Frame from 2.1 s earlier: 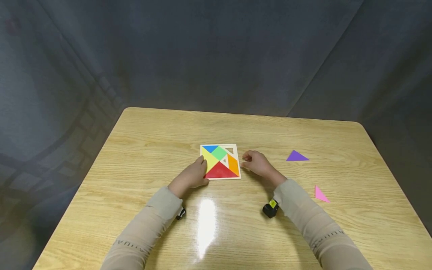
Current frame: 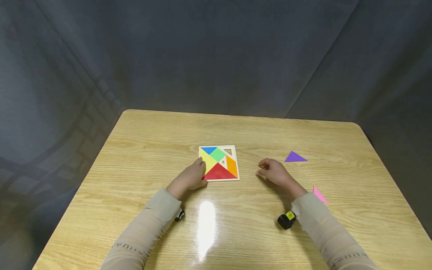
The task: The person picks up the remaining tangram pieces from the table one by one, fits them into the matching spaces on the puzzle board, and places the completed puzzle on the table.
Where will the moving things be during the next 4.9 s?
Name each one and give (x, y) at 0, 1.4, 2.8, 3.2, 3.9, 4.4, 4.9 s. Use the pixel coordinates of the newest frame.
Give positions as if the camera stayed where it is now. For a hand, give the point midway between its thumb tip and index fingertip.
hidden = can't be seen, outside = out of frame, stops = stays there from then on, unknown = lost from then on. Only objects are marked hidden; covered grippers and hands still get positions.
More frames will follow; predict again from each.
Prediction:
right hand: (261, 169) (275, 174) (297, 182) (303, 184) (313, 187) (321, 189) (322, 193)

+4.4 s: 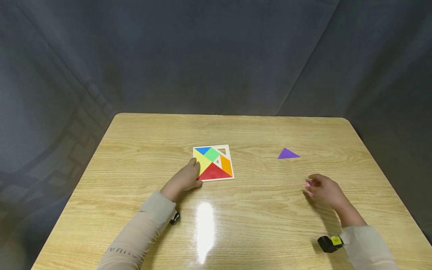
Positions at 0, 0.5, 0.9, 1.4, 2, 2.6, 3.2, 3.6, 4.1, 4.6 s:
pink triangle tangram piece: (309, 187) (309, 187) (311, 189) (310, 188) (307, 188) (306, 187) (305, 185) (300, 184) (292, 180) (283, 178)
right hand: (313, 184) (315, 188) (316, 192) (315, 192) (313, 192) (307, 188) (307, 187) (305, 183) (300, 178) (292, 174)

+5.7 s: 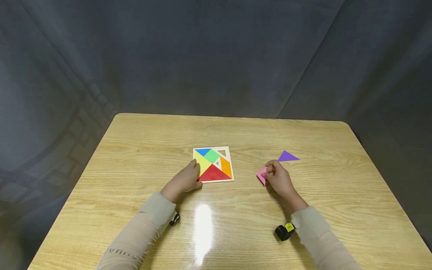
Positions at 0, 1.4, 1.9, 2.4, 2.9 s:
pink triangle tangram piece: (262, 175) (246, 169) (240, 169) (237, 167) (234, 166)
right hand: (268, 172) (251, 166) (245, 165) (241, 164) (238, 162)

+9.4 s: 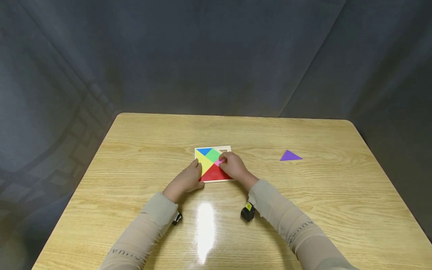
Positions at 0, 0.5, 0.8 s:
right hand: (222, 163) (230, 160) (234, 161)

